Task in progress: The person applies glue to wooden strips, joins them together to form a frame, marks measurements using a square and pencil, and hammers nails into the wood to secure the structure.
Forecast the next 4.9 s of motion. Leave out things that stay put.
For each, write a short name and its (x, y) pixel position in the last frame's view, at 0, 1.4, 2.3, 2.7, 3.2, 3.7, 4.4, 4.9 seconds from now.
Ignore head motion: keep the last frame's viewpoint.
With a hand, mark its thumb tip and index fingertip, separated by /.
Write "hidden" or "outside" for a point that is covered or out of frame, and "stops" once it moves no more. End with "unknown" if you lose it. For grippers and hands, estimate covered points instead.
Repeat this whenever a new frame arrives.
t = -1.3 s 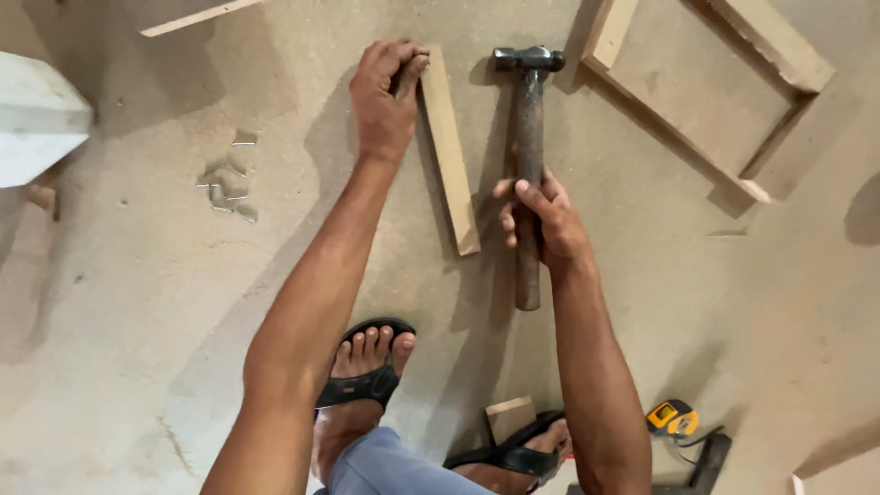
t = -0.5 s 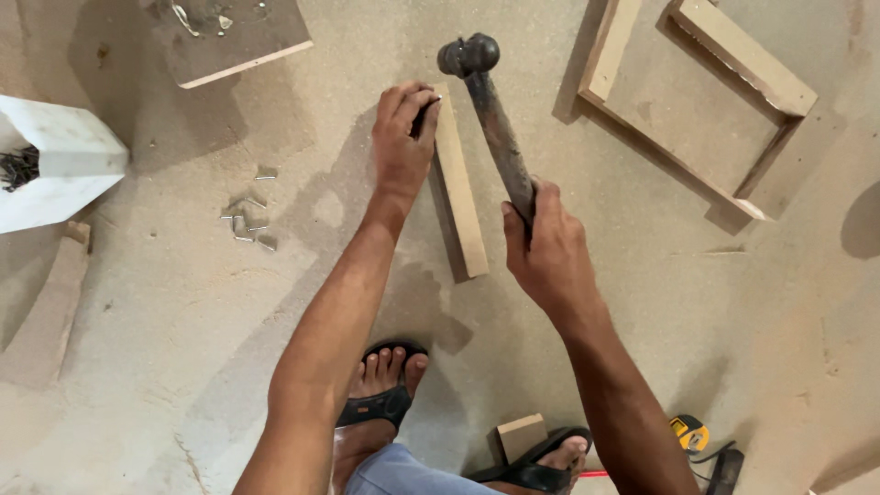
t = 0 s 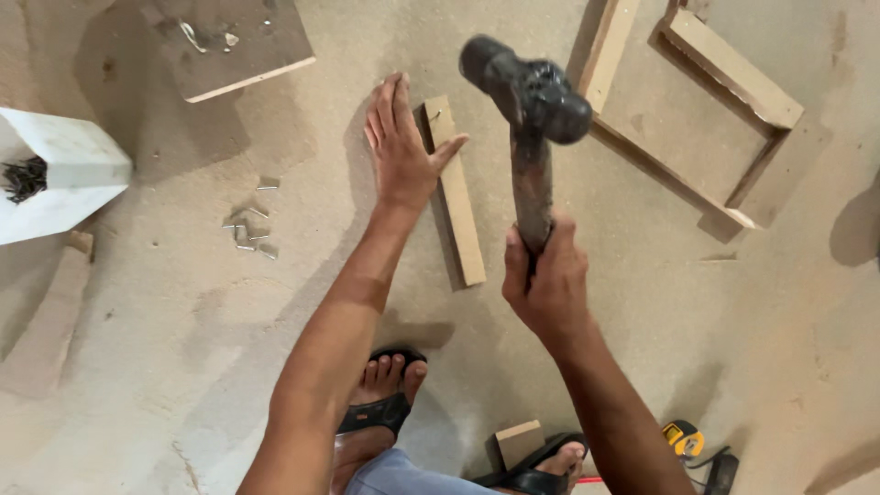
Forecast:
ball-peen hammer: (532, 186) (494, 175) (513, 161) (490, 244) (490, 240) (493, 245) (503, 255) (482, 239)
short straight wooden strip: (455, 191) (408, 163) stops
small steel nail: hidden hidden (410, 241) (404, 202) (421, 199) (420, 196) (419, 221) (419, 221)
left hand: (467, 137)/(402, 76) (260, 264)/(260, 251) (405, 249)/(407, 237) (405, 210)/(401, 203) (419, 205)/(415, 196) (420, 203)/(416, 194) (413, 198)/(407, 175) (386, 192)/(390, 148)
right hand: (508, 227)/(530, 209) (477, 195)/(474, 196) (483, 175)/(503, 172) (469, 264)/(483, 259) (470, 264)/(483, 265) (480, 278)/(497, 258) (489, 326)/(514, 315) (481, 304)/(506, 295)

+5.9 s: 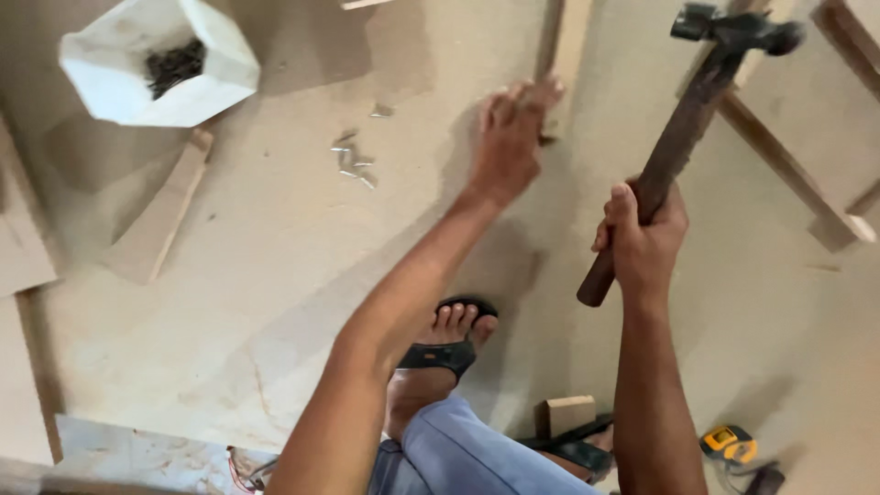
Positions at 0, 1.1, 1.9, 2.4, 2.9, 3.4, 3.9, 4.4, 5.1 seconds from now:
ball-peen hammer: (677, 143) (610, 147) (639, 152) (645, 153) (638, 161) (637, 162) (646, 141) (663, 124) (672, 178)
short straight wooden strip: (569, 48) (578, 74) (578, 74) (578, 74) (578, 74) (578, 74) (578, 74) (578, 74) (573, 66)
small steel nail: hidden hidden (561, 77) (637, 32) (631, 50) (636, 51) (621, 40) (623, 45) (612, 47)
left hand: (534, 123)/(556, 84) (328, 148)/(326, 134) (525, 96)/(535, 76) (590, 61)/(592, 47) (589, 78)/(589, 68) (594, 75)/(591, 69) (586, 69)/(587, 54) (590, 80)/(589, 43) (586, 92)/(579, 21)
right hand: (620, 184)/(626, 190) (594, 160)/(585, 173) (620, 166)/(608, 178) (623, 168)/(614, 181) (616, 175)/(608, 188) (614, 178)/(604, 188) (625, 178)/(644, 167) (638, 184)/(668, 170) (622, 195)/(645, 191)

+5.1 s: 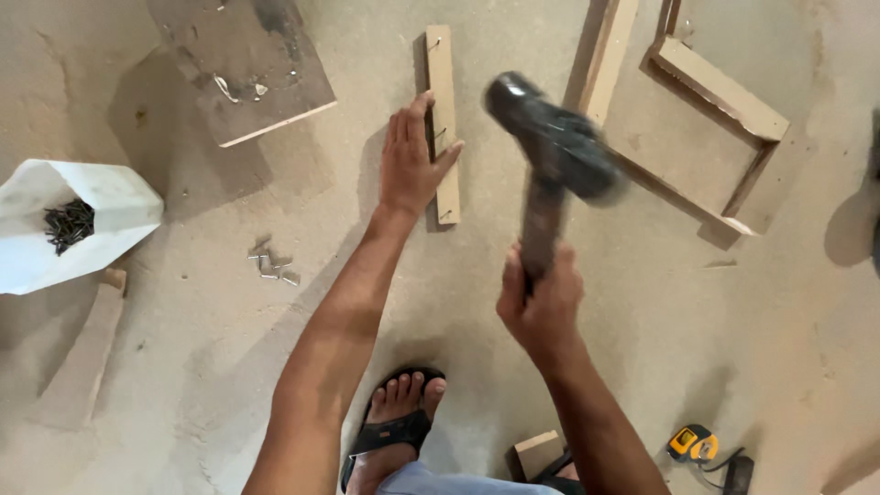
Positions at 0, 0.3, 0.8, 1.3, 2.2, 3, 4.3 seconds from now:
ball-peen hammer: (543, 220) (538, 166) (521, 163) (555, 97) (550, 190) (595, 303) (546, 148)
short straight wooden strip: (444, 125) (444, 121) (444, 119) (446, 128) (462, 126) stops
left hand: (461, 148)/(428, 95) (462, 147)/(430, 93) (458, 139)/(426, 89) (462, 154)/(446, 132) (482, 138)/(431, 82) (470, 132)/(435, 83) (480, 131)/(434, 97)
right hand: (506, 246)/(525, 236) (524, 233)/(548, 226) (513, 211)/(532, 202) (524, 177)/(542, 167) (525, 229)/(542, 220) (546, 299)/(550, 302) (544, 185)/(571, 161)

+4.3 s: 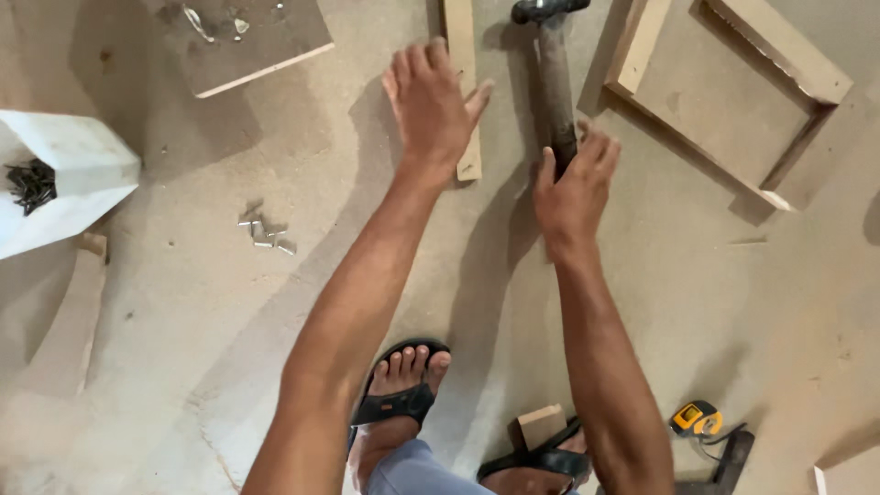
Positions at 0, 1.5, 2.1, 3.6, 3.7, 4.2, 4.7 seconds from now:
ball-peen hammer: (558, 107) (511, 67) stops
short straight wooden strip: (465, 76) (370, 196) (360, 220) (266, 267) (262, 264) (285, 237) (302, 264)
dark laminated board: (241, 30) (241, 30) (227, 28) outside stops
left hand: (486, 85)/(438, 41) (400, 203)/(355, 160) (269, 93)/(202, 66) (261, 243)/(287, 217) (256, 242)/(282, 216) (302, 213)/(294, 192) (291, 233)/(336, 206)
right hand: (554, 147)/(587, 121) (343, 92)/(341, 16) (218, 151)/(208, 11) (239, 127)/(179, 69) (259, 125)/(188, 77) (343, 165)/(314, 106) (350, 202)/(320, 140)

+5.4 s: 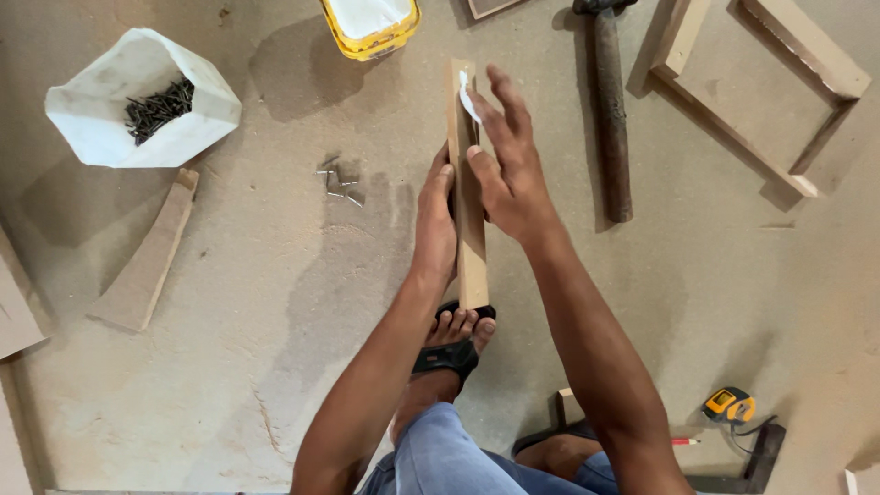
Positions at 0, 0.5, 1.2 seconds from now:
short straight wooden strip: (467, 188) (476, 115) (472, 78)
left hand: (443, 167)/(463, 135) (451, 100)/(469, 69) (447, 64)/(474, 48)
right hand: (476, 153)/(468, 93) (484, 148)/(481, 86) (487, 183)/(484, 115)

